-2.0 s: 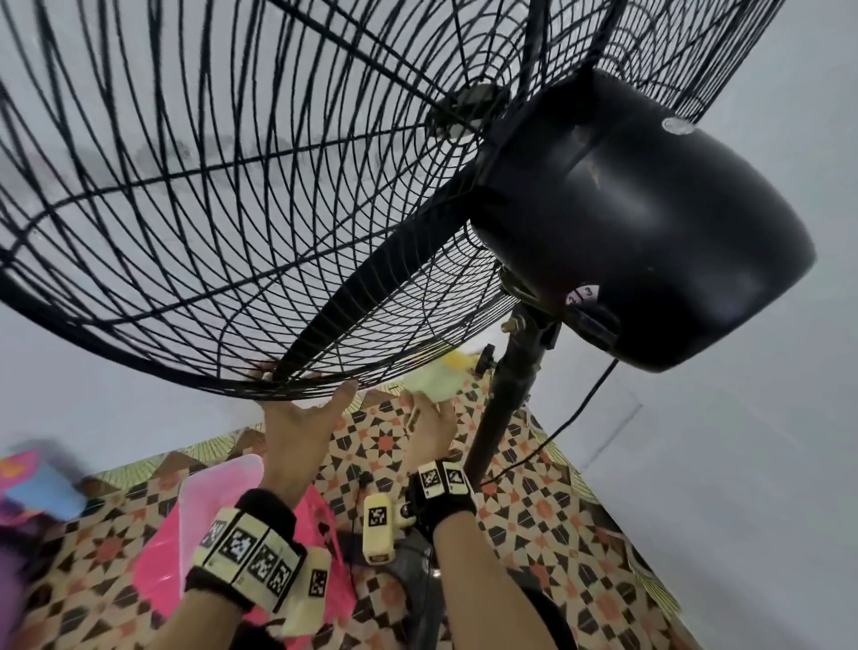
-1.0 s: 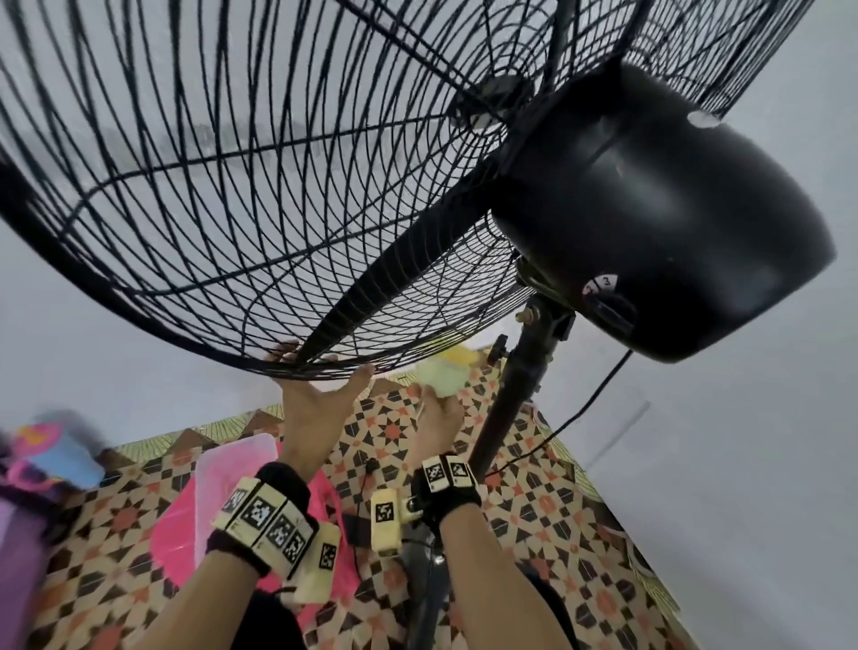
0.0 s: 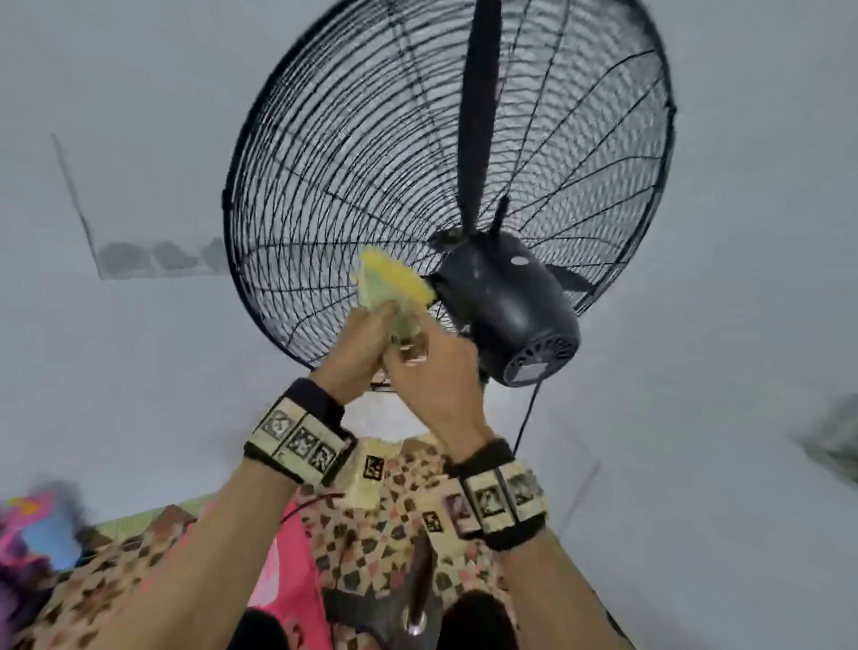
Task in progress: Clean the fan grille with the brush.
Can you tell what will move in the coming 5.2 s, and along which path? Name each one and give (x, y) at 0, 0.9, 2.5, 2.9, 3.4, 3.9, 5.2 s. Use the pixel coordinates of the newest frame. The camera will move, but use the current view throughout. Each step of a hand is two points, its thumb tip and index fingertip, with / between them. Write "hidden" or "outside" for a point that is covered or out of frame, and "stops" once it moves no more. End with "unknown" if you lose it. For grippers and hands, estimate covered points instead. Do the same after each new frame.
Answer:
green brush with yellow bristles: (391, 290) (494, 242) (514, 443) (500, 436) (500, 433) (495, 433) (545, 462)
black pedestal fan: (483, 275) (503, 287) (518, 289) (516, 288) (513, 286) stops
left hand: (401, 304)/(418, 320) (504, 240)/(504, 281) (515, 453)/(508, 447) (493, 455)/(483, 432) (504, 445)/(498, 457) (501, 444)/(501, 454) (538, 478)/(540, 475)
right hand: (393, 340)/(400, 310) (527, 287)/(543, 313) (760, 368)/(837, 387) (764, 377)/(804, 393) (742, 393)/(755, 410) (688, 406)/(729, 426) (690, 421)/(738, 446)

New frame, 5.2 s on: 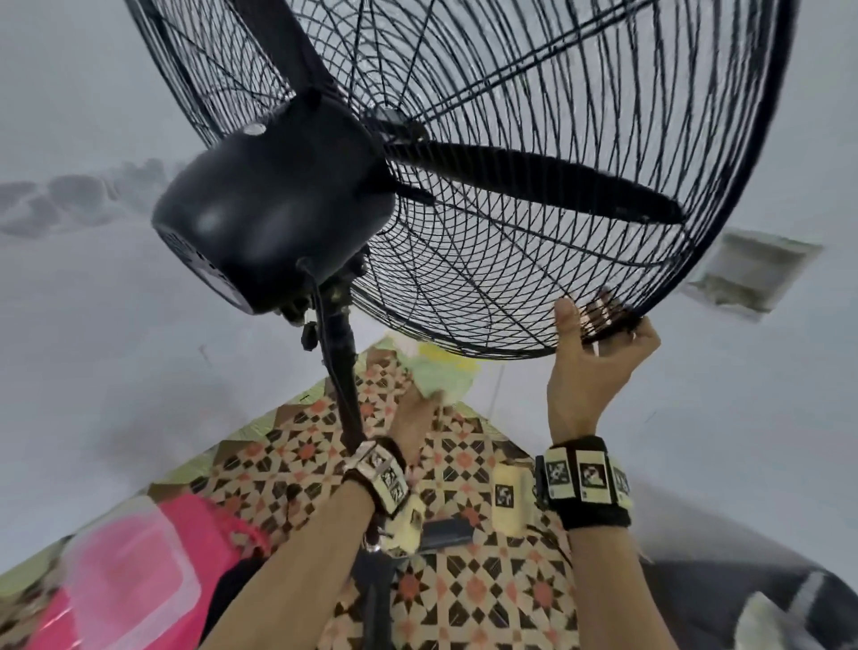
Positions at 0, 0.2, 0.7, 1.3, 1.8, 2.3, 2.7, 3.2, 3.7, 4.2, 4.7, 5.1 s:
green brush with yellow bristles: (442, 374) (388, 356) (404, 351) (424, 365) (388, 340) (414, 345) (404, 333) (393, 328) (379, 301) (388, 297) (369, 293) (373, 295)
left hand: (439, 392)/(440, 388) (403, 382)/(395, 372) (411, 377)/(408, 361) (406, 391)/(404, 366) (377, 361)/(373, 346) (407, 371)/(402, 345) (394, 359)/(394, 336) (379, 350)/(382, 327) (373, 328)/(371, 306) (372, 325)/(370, 301) (350, 315)/(342, 291) (354, 317)/(347, 293)
right hand: (563, 298)/(616, 309) (565, 303)/(620, 314) (566, 304)/(621, 315) (567, 305)/(620, 299) (568, 308)/(621, 304) (569, 310)/(623, 306) (567, 312)/(622, 310) (564, 312)/(616, 312) (566, 313)/(619, 314) (568, 316)/(620, 317) (561, 320)/(615, 321) (562, 322)/(615, 321)

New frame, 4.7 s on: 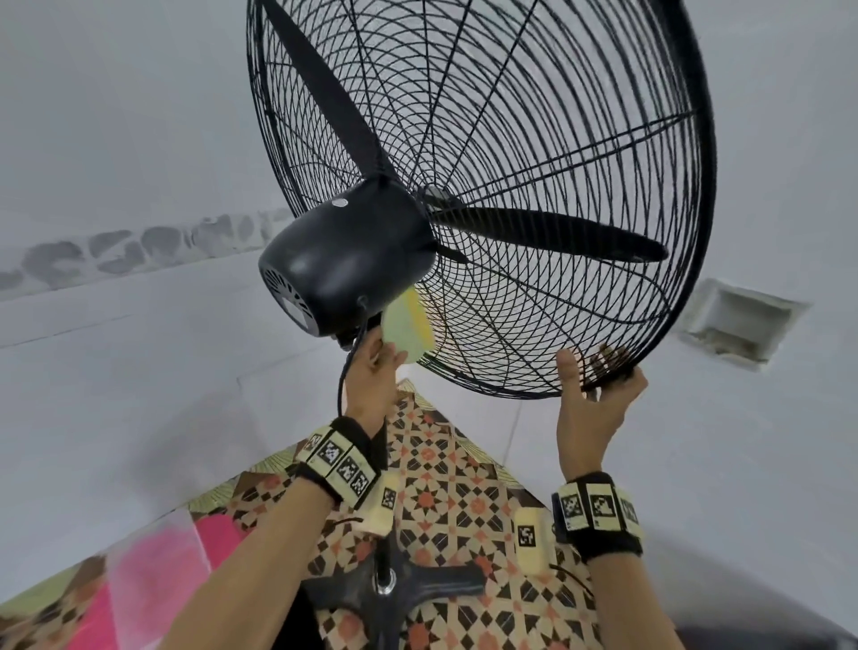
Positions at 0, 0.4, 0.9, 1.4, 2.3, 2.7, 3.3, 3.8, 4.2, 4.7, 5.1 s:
green brush with yellow bristles: (406, 327) (411, 328) (420, 325) (445, 353) (431, 346) (433, 357) (463, 387) (474, 417) (476, 414) (466, 414) (490, 441)
left hand: (390, 344)/(383, 325) (394, 346)/(389, 326) (400, 340)/(399, 323) (422, 363)/(423, 322) (408, 362)/(402, 320) (418, 377)/(404, 335) (445, 404)/(440, 360) (456, 428)/(450, 390) (460, 432)/(451, 392) (454, 432)/(444, 391) (473, 453)/(470, 416)

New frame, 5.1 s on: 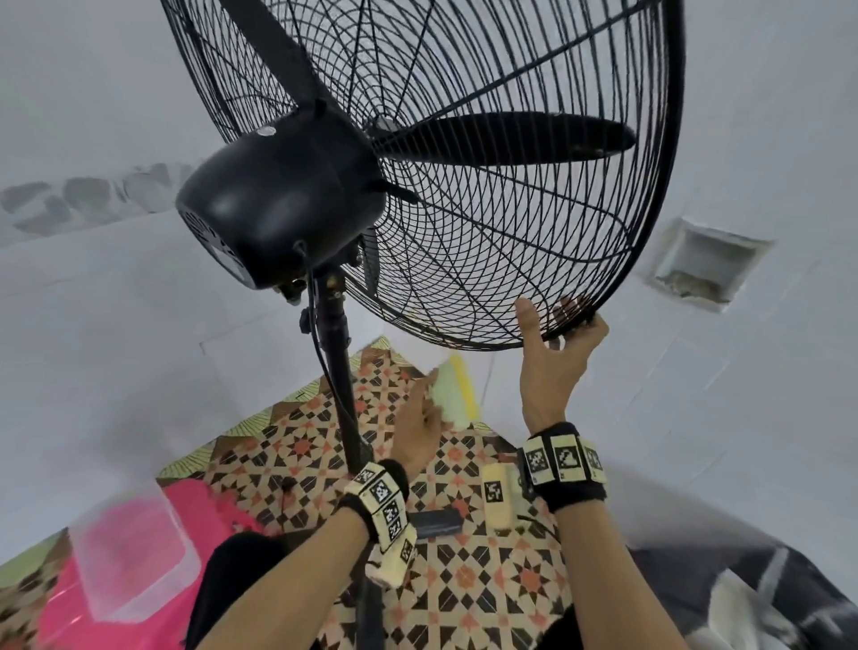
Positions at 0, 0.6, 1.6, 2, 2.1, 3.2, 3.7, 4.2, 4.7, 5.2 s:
green brush with yellow bristles: (453, 393) (432, 362) (445, 373) (458, 375) (455, 374) (382, 282) (391, 271) (377, 279) (393, 269) (384, 278)
left hand: (437, 405)/(433, 369) (421, 386)/(403, 354) (459, 388)/(455, 387) (475, 390)/(476, 393) (472, 387)/(471, 387) (375, 306)/(376, 296) (386, 278)/(370, 254) (366, 283)/(345, 253) (370, 285)/(358, 253) (371, 290)/(355, 264)

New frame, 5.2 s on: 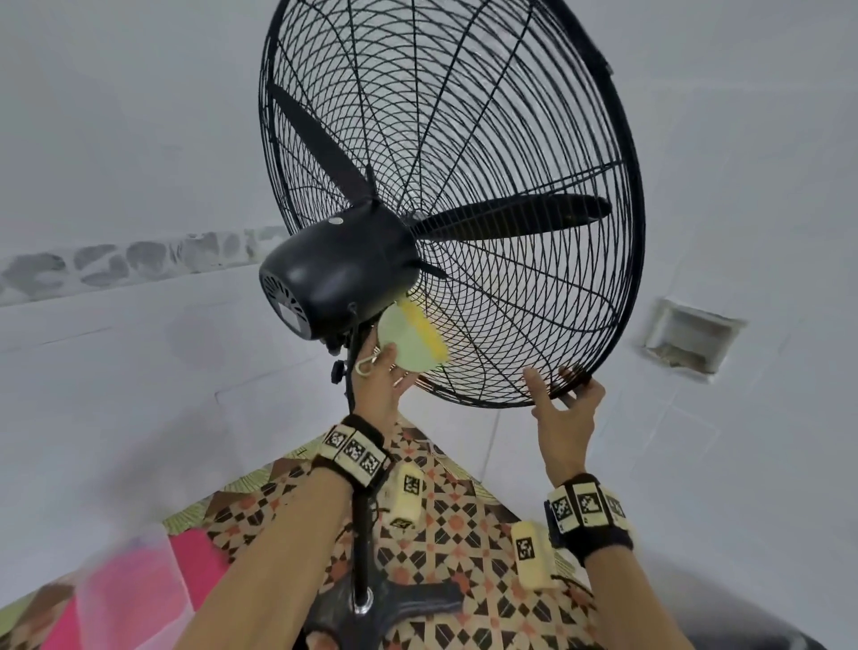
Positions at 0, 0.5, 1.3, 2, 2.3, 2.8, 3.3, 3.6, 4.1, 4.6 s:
green brush with yellow bristles: (410, 338) (415, 338) (421, 346) (428, 353) (430, 356) (446, 356) (422, 371) (441, 364) (425, 375) (452, 369)
left hand: (399, 347)/(385, 325) (396, 355)/(393, 349) (400, 362)/(401, 354) (406, 370)/(408, 367) (410, 372)/(412, 369) (423, 375)/(426, 373) (408, 386)/(408, 389) (418, 381)/(418, 380) (413, 389)/(416, 388) (430, 387)/(432, 384)

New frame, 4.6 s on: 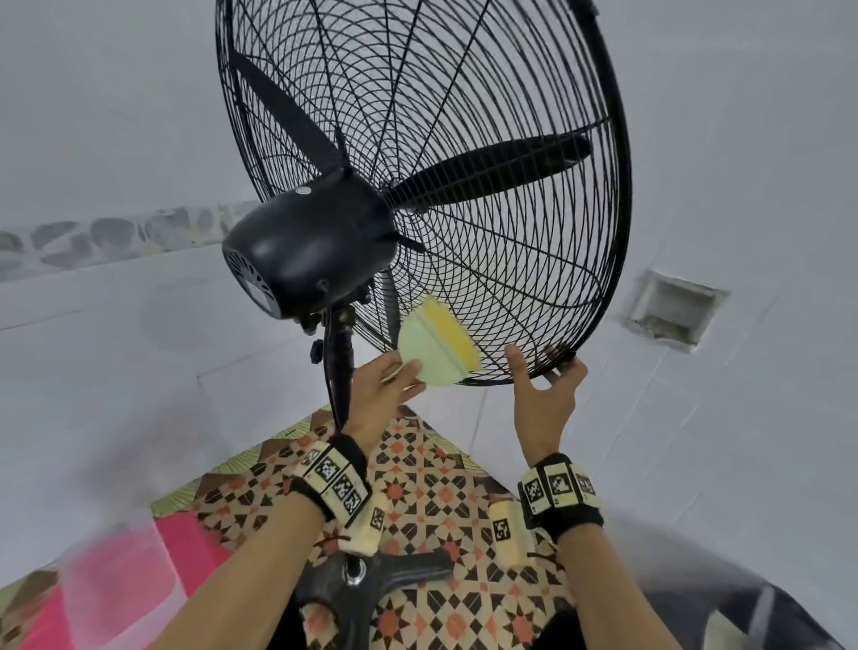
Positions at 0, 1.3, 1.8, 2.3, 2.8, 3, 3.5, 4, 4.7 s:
green brush with yellow bristles: (436, 344) (426, 368) (428, 388) (462, 378) (480, 390) (430, 396) (431, 398) (434, 405) (492, 413)
left hand: (413, 363)/(416, 360) (412, 382)/(412, 387) (420, 406)/(420, 397) (438, 396)/(437, 387) (461, 414)/(458, 420) (424, 413)/(419, 413) (427, 417)/(420, 415) (436, 427)/(437, 429) (520, 437)/(518, 427)
right hand: (513, 347)/(555, 350) (517, 346)/(558, 350) (514, 348)/(556, 353) (512, 348)/(555, 355) (514, 346)/(557, 341) (512, 348)/(556, 344) (512, 353)/(556, 353) (511, 354)/(562, 350) (539, 332)/(554, 323)

